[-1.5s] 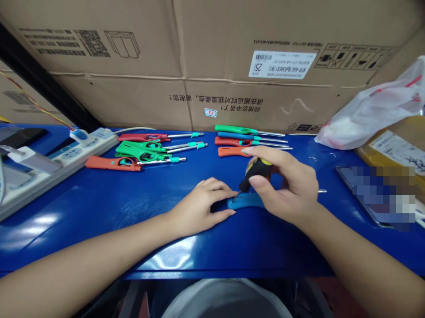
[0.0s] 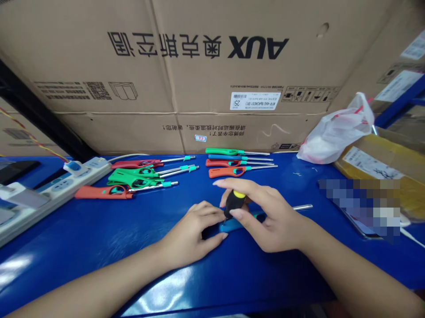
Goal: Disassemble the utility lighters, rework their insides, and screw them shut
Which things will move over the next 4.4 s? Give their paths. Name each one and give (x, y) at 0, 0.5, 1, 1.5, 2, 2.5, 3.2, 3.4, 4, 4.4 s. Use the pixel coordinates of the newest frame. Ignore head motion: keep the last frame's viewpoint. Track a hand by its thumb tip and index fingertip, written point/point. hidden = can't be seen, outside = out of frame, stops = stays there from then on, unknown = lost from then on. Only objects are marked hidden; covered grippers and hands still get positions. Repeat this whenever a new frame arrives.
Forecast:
black and yellow screwdriver: (234, 202) (235, 202) (244, 200) (242, 201) (235, 194) (239, 196) (237, 190) (241, 196) (234, 198) (231, 200)
blue utility lighter: (231, 225) (231, 226) (234, 224) (236, 224) (239, 222) (239, 222) (242, 221) (241, 222) stops
left hand: (226, 236)/(233, 226) (227, 236)/(231, 225) (227, 237)/(233, 225) (228, 237)/(233, 221) (228, 237)/(234, 217) (228, 236)/(234, 218) (229, 236)/(236, 215) (229, 237)/(235, 218) (229, 237)/(233, 222) (229, 236)/(231, 223)
right hand: (233, 213)/(217, 185) (228, 216)/(218, 187) (229, 216)/(229, 195) (234, 207)/(227, 193) (237, 203)/(218, 178) (233, 205)/(222, 184) (241, 192)/(225, 170) (231, 210)/(224, 188) (234, 207)/(215, 182) (234, 209)/(214, 188)

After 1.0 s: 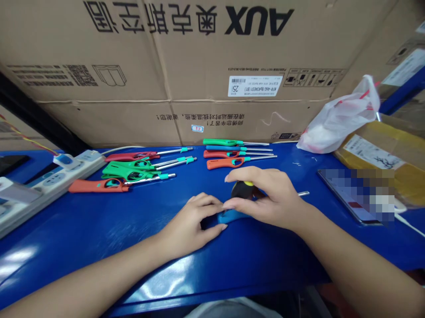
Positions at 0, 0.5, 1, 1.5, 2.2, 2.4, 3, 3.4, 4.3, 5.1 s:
black and yellow screwdriver: (242, 190) (236, 193) (230, 186) (233, 188) (233, 182) (233, 190) (227, 191) (223, 194) (221, 192) (263, 162)
blue utility lighter: (232, 215) (234, 214) (236, 212) (237, 212) (239, 212) (238, 212) (238, 213) (236, 213) (235, 213) (242, 212)
left hand: (225, 227)/(232, 215) (226, 227)/(232, 212) (227, 227)/(233, 207) (227, 226)/(233, 208) (228, 226)/(234, 206) (227, 227)/(233, 209) (227, 227)/(231, 212) (228, 226)/(230, 214) (229, 227)/(231, 212) (223, 223)/(232, 204)
right hand: (227, 206)/(226, 185) (232, 198)/(225, 183) (235, 194)/(215, 168) (231, 196)/(219, 174) (240, 183)/(223, 159) (229, 201)/(221, 178) (232, 197)/(212, 172) (232, 200)/(210, 178) (226, 199)/(211, 171) (257, 168)/(252, 148)

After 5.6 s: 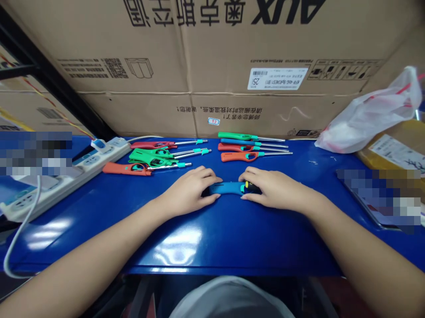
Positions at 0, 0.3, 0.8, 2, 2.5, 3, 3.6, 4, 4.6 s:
black and yellow screwdriver: (251, 186) (258, 155) (262, 158) (281, 169) stops
blue utility lighter: (229, 188) (238, 152) (239, 151) stops
orange utility lighter body: (126, 169) (126, 169) (106, 168) (185, 209) (237, 199) (237, 203) (239, 203) (236, 205) (237, 200)
orange lighter cover half: hidden hidden hidden (184, 212) (237, 204) (236, 200) (236, 184) stops
teal lighter trigger: hidden hidden hidden hidden (240, 192) (249, 200) (248, 199) (249, 200) (248, 195)
metal lighter nozzle tube: (171, 166) (171, 166) (174, 166) (230, 200) hidden hidden hidden hidden hidden
clear lighter fuel tank: hidden hidden hidden hidden (222, 193) (224, 198) (227, 203) (229, 204) (230, 194)
left hand: (218, 196)/(223, 183) (164, 170)/(166, 167) (149, 172)/(157, 166) (196, 206)/(196, 198) (213, 223)/(216, 189) (223, 211)/(229, 196) (220, 184)/(225, 180) (228, 208)/(224, 205) (228, 194)/(227, 195)
right hand: (245, 197)/(241, 185) (253, 159)/(249, 149) (254, 160)/(251, 154) (237, 205)/(236, 201) unknown

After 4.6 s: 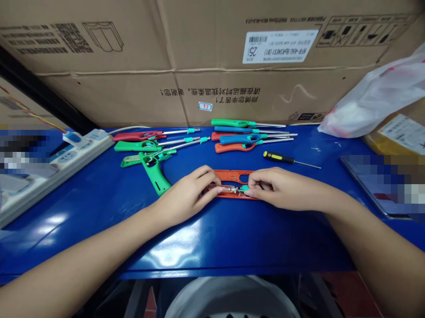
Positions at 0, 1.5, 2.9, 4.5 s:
orange utility lighter body: (232, 194) (234, 204) (231, 206) (233, 208)
metal lighter nozzle tube: hidden (300, 171) (291, 174) hidden
clear lighter fuel tank: (224, 188) (221, 200) (219, 194) (218, 197)
green utility lighter: (152, 167) (152, 167) (152, 167) (155, 155)
left hand: (222, 189)/(221, 190) (225, 210)/(228, 201) (227, 210)/(227, 193) (145, 154)/(158, 138)
right hand: (245, 192)/(259, 197) (246, 191)/(252, 194) (241, 190)/(238, 194) (254, 179)/(253, 182)

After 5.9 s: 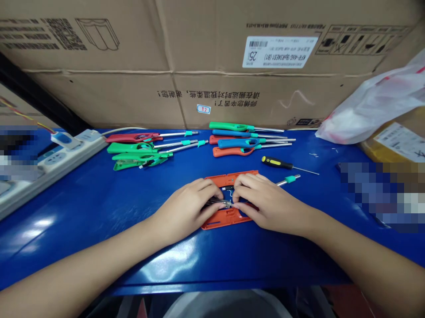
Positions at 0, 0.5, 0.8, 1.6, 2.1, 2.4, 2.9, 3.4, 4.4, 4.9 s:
orange utility lighter body: (228, 218) (228, 218) (228, 218) (228, 218) (228, 218) (228, 218) (230, 212) (229, 216) (231, 206) (229, 203)
metal lighter nozzle tube: (286, 181) (289, 180) (290, 179) (289, 182) (289, 180) (266, 189) (271, 186) (269, 187) (263, 204) (260, 200)
clear lighter fuel tank: (222, 204) (222, 201) (221, 197) (221, 206) (218, 203) (210, 196) hidden hidden hidden hidden
left hand: (221, 203)/(222, 202) (223, 204)/(226, 202) (224, 203)/(225, 200) (223, 210)/(226, 208) (220, 206)/(220, 205) (213, 198)/(217, 195) (224, 226)/(220, 210) (220, 225)/(219, 212) (221, 216)/(220, 204) (220, 213)/(217, 201)
right hand: (236, 202)/(237, 206) (237, 199)/(239, 204) (238, 201)/(240, 200) (240, 206)/(242, 214) (239, 205)/(237, 204) (253, 190)/(247, 190) (257, 191)/(257, 190) (265, 186)/(263, 189) (269, 205)/(269, 210) (267, 199)/(265, 207)

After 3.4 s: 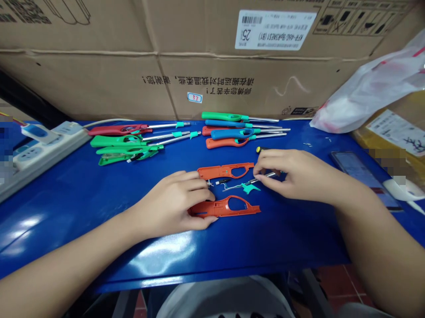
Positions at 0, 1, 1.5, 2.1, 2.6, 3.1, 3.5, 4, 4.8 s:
orange utility lighter body: (222, 208) (224, 198) (223, 195) (220, 195) (221, 195) (221, 195) (221, 195) (226, 194) (226, 197)
teal lighter trigger: (249, 188) (249, 188) (249, 188) (249, 188) (249, 188) (249, 188) (249, 188) (249, 188) (244, 180)
metal lighter nozzle tube: (263, 178) (258, 195) (255, 191) (254, 194) (254, 193) (254, 193) (254, 193) (255, 194) (272, 200)
left hand: (214, 217)/(213, 205) (215, 209)/(214, 196) (214, 205)/(211, 194) (212, 204)/(208, 192) (210, 203)/(214, 189) (212, 202)/(213, 189) (212, 202)/(213, 189) (210, 192)/(216, 187) (214, 194)/(220, 191)
right hand: (259, 177)/(257, 180) (263, 196)/(263, 200) (261, 189)/(259, 198) (262, 192)/(254, 201) (264, 190)/(259, 199) (261, 192)/(254, 202) (263, 193)/(260, 204) (258, 188)/(255, 190) (252, 178)/(252, 183)

